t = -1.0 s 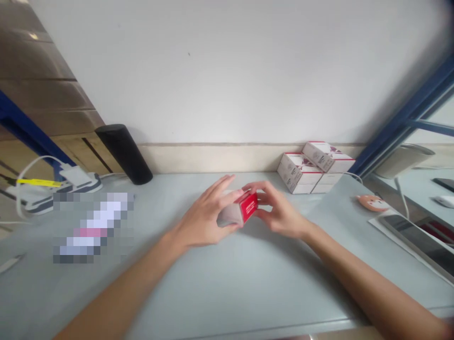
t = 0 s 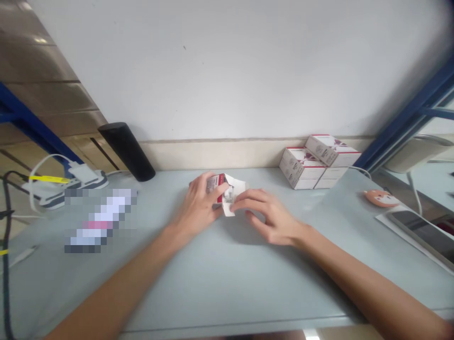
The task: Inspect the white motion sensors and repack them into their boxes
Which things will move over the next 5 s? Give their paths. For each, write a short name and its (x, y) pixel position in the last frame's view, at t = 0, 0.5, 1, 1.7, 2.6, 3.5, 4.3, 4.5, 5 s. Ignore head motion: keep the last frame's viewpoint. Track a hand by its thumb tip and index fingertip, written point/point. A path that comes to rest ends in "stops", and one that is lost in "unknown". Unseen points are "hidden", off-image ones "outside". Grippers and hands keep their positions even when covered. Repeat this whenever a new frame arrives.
red and white product box: (216, 191) (213, 199) (213, 201) (218, 189) (217, 197) (220, 195) (196, 183) (196, 187) (196, 188)
white motion sensor: hidden hidden hidden hidden hidden (253, 176) (271, 180) (268, 180) (252, 201)
clear plastic bag: hidden hidden hidden hidden hidden (269, 172) (290, 178) (286, 178) (261, 199)
small white mounting bracket: hidden hidden (237, 195) (273, 185) stops
left hand: (225, 203)/(228, 187) (231, 209)/(239, 184) (232, 208)/(238, 184) (219, 199)/(223, 171) (229, 207)/(240, 190) (229, 203)/(229, 176) (195, 171)/(205, 176) (202, 177)/(196, 173) (230, 188)/(234, 184)
right hand: (251, 216)/(233, 215) (238, 211)/(231, 200) (238, 214)/(234, 212) (270, 185)/(270, 188) (238, 212)/(236, 208) (282, 164)/(273, 165) (286, 160)/(283, 168) (286, 160)/(282, 167) (277, 166)/(271, 177)

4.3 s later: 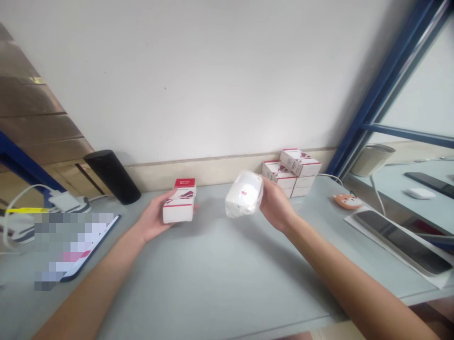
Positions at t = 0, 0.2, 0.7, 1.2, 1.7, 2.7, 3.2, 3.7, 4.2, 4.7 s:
white motion sensor: (244, 195) (243, 195) (228, 215) (229, 218) (226, 221) (215, 247) (217, 226) (216, 223) (223, 233) (221, 234)
clear plastic bag: (245, 194) (243, 194) (228, 212) (228, 209) (231, 194) (229, 197) (228, 191) stops
left hand: (179, 190)/(189, 195) (185, 196)/(182, 192) (208, 204)/(214, 201) (217, 214)/(236, 223) (219, 216)/(233, 222) (214, 223)/(228, 233) (212, 213)/(227, 217) (210, 214)/(223, 216) (215, 221)/(230, 225) (213, 221)/(226, 228)
right hand: (255, 176)/(254, 183) (255, 176)/(254, 182) (247, 182)/(245, 192) (250, 184)/(248, 186) (260, 178)/(259, 179) (252, 189)/(249, 188) (250, 187)/(243, 184) (228, 201)/(230, 210) (249, 180)/(253, 186) (287, 159)/(290, 164)

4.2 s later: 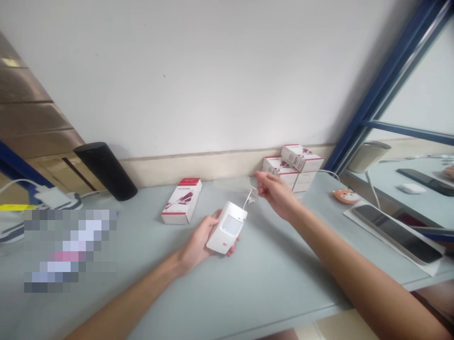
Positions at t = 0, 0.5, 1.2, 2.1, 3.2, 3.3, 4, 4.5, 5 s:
white motion sensor: (227, 229) (226, 230) (208, 217) (209, 215) (213, 218) (213, 218) (219, 226) (218, 224) (213, 221)
left hand: (219, 217)/(234, 220) (218, 216)/(231, 224) (201, 206)/(216, 209) (202, 205)/(217, 209) (209, 209)/(218, 210) (208, 210)/(219, 210) (210, 217)/(228, 213) (210, 216)/(227, 212) (204, 212)/(220, 213)
right hand: (254, 174)/(257, 181) (293, 153)/(295, 159) (308, 191)/(317, 174) (271, 222)/(271, 206) (315, 249)/(330, 250) unknown

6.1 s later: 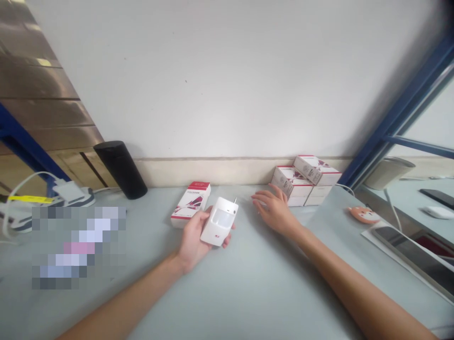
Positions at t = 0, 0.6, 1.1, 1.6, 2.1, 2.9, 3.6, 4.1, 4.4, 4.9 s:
white motion sensor: (220, 222) (217, 219) (218, 220) (224, 223) (228, 230) (238, 217) (239, 220) stops
clear plastic bag: (240, 194) (245, 193) (254, 187) (252, 193) (244, 201) (246, 198) (239, 211) (239, 215) (239, 217) (239, 220)
left hand: (212, 213)/(226, 214) (210, 211)/(224, 213) (209, 210)/(225, 211) (216, 212)/(231, 215) (221, 211)/(234, 220) (232, 226)/(233, 218) (238, 238)/(236, 220) (238, 230)/(232, 210) (238, 231)/(234, 217) (241, 239)/(235, 221)
right hand: (257, 201)/(251, 199) (263, 191)/(258, 188) (279, 183)/(277, 177) (275, 186)/(273, 181) (261, 193)/(263, 180) (240, 229)/(236, 223) (242, 234)/(236, 223) (247, 229)/(239, 226) (244, 245)/(236, 228) (242, 249)/(232, 233)

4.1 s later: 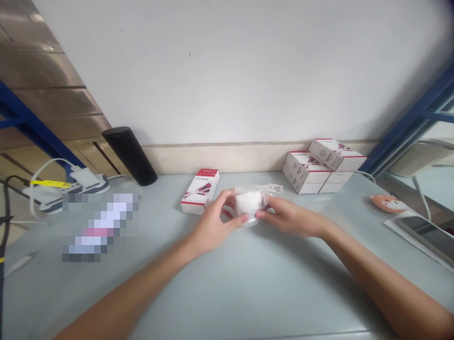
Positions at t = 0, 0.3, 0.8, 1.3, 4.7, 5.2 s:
white motion sensor: (248, 204) (248, 205) (249, 207) (227, 194) (252, 179) (253, 180)
clear plastic bag: (250, 199) (249, 202) (249, 204) (229, 196) (252, 177) (252, 179)
left hand: (248, 214)/(242, 195) (248, 216)/(243, 202) (252, 224)/(245, 206) (226, 185)/(231, 183) unknown
right hand: (258, 214)/(249, 211) (255, 229)/(246, 212) (252, 233)/(242, 217) (250, 204)/(245, 191) (265, 182)/(257, 180) (264, 182)/(258, 181)

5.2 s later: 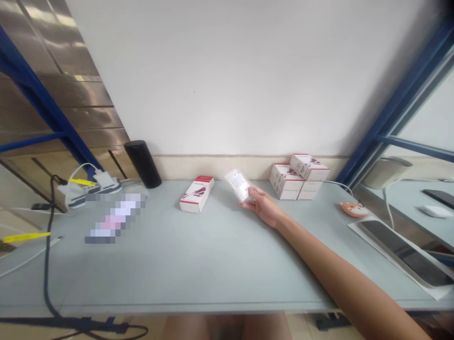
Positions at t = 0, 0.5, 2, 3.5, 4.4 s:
red and white product box: (196, 195) (196, 195) (196, 195) (196, 195) (222, 206)
white motion sensor: (238, 186) (231, 189) (230, 202) (222, 206) (250, 172)
clear plastic bag: (238, 185) (231, 189) (233, 201) (222, 203) (251, 170)
right hand: (247, 188)/(243, 188) (244, 190)/(240, 191) (246, 191)/(246, 195) (226, 219)/(227, 191) (245, 188)/(257, 174)

